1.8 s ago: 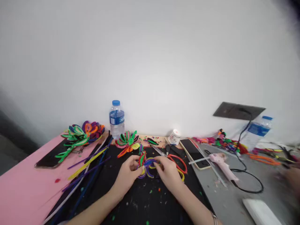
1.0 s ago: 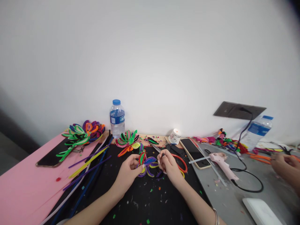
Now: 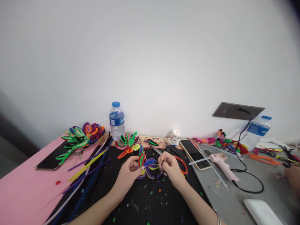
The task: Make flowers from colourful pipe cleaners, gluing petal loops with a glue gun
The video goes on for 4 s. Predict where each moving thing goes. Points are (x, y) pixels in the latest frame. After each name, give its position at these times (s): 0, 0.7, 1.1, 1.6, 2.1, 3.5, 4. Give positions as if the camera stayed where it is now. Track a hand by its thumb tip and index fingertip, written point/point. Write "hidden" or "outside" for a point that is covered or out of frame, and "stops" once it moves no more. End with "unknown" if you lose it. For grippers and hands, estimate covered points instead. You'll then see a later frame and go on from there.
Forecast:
yellow and purple pipe cleaner petal loop: (162, 168) (162, 168) (160, 167) (162, 168) (162, 164) (153, 162) (153, 162)
left hand: (145, 166)/(143, 161) (145, 166)/(142, 161) (145, 166)/(142, 161) (145, 166)/(143, 161) (145, 167)/(144, 161) (149, 172)/(146, 164) (148, 170)/(147, 165)
right hand: (160, 163)/(163, 163) (160, 164)/(163, 162) (159, 164)/(161, 160) (163, 165)/(162, 165) (161, 159)/(165, 164) (156, 163)/(156, 162) (157, 162)/(155, 160)

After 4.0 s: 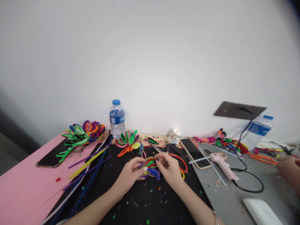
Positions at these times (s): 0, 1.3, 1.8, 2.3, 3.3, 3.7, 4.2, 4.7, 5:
multicoloured pipe cleaner flower with yellow base: (149, 168) (145, 162) (143, 158) (142, 156) (145, 162) stops
pink hot glue gun: (222, 163) (219, 159) (218, 159) (206, 161) (168, 167) stops
left hand: (148, 168)/(147, 163) (143, 160)/(142, 155) (142, 160)/(141, 155) (142, 161)/(144, 155) (147, 165)/(150, 161) (148, 166)/(151, 162) (148, 166)/(150, 162) (148, 166)/(150, 161) (148, 166)/(150, 159)
right hand: (157, 161)/(155, 158) (214, 155)/(223, 157) (216, 166)/(221, 166) unknown

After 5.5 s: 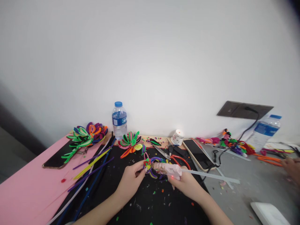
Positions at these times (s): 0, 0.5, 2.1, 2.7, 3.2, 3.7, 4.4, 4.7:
multicoloured pipe cleaner flower with yellow base: (149, 166) (144, 158) (143, 158) (141, 157) (141, 156) (145, 161) (148, 165) (149, 166)
pink hot glue gun: (170, 170) (186, 156) hidden (221, 161) stops
yellow and purple pipe cleaner petal loop: hidden hidden hidden hidden (160, 150) (157, 161) (155, 165) (155, 165)
left hand: (149, 169)/(152, 160) (146, 163)/(147, 158) (146, 163)/(146, 159) (142, 160)/(143, 157) (141, 159)/(142, 156) (147, 164)/(148, 161) (150, 168)/(152, 162) (151, 169)/(152, 163)
right hand: (170, 177)/(172, 183) (180, 160)/(179, 166) unknown

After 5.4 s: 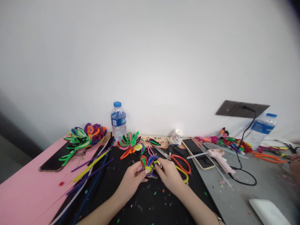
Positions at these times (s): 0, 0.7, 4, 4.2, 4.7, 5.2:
multicoloured pipe cleaner flower with yellow base: (149, 166) (149, 167) (145, 163) (145, 162) (146, 163) (152, 173)
yellow and purple pipe cleaner petal loop: (156, 164) (156, 166) (151, 161) (151, 160) (152, 161) (161, 172)
left hand: (151, 170)/(153, 162) (151, 169)/(152, 163) (146, 164)/(146, 159) (147, 163)/(147, 160) (148, 164)/(148, 161) (156, 174)/(156, 171)

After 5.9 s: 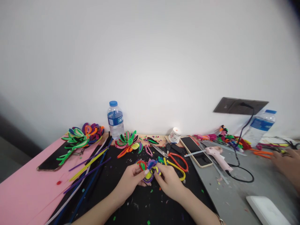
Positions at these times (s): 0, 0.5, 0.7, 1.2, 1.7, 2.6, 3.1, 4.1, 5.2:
multicoloured pipe cleaner flower with yellow base: (148, 171) (149, 171) (149, 171) (149, 171) (146, 164) (145, 161) (145, 161) (146, 162) (147, 164)
pink hot glue gun: (218, 156) (218, 156) (218, 156) (218, 156) (218, 156) (214, 152) (214, 149) (170, 166) (169, 166)
yellow and purple pipe cleaner petal loop: (156, 170) (156, 170) (157, 171) (156, 170) (152, 162) (151, 158) (150, 157) (151, 157) (153, 159)
left hand: (151, 170)/(151, 173) (151, 170)/(151, 173) (151, 171)/(152, 173) (152, 170)/(152, 173) (146, 163)/(149, 164) (146, 164)/(147, 164) (146, 164)/(147, 163) (147, 166)/(148, 164) (148, 166)/(149, 165)
right hand: (156, 172)/(156, 177) (156, 172)/(155, 177) (156, 172)/(156, 178) (157, 172)/(156, 177) (160, 167)/(162, 169) (211, 155)/(221, 153) (212, 152)/(222, 149) (171, 173)/(168, 171) (170, 173)/(163, 172)

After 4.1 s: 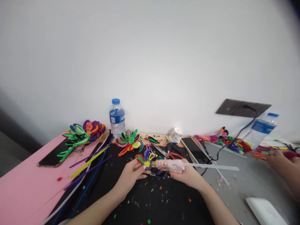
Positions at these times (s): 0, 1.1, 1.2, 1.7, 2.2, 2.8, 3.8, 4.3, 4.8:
pink hot glue gun: (172, 166) (171, 166) (171, 166) (170, 167) (169, 168) (173, 165) (206, 147) (217, 151) (216, 154)
right hand: (172, 173)/(168, 171) (171, 173)/(164, 172) (171, 173)/(166, 174) (170, 174)/(167, 175) (170, 172)/(172, 176) (173, 172)/(168, 170) (202, 149)/(202, 147) (213, 155)/(220, 155) (214, 155)/(220, 155)

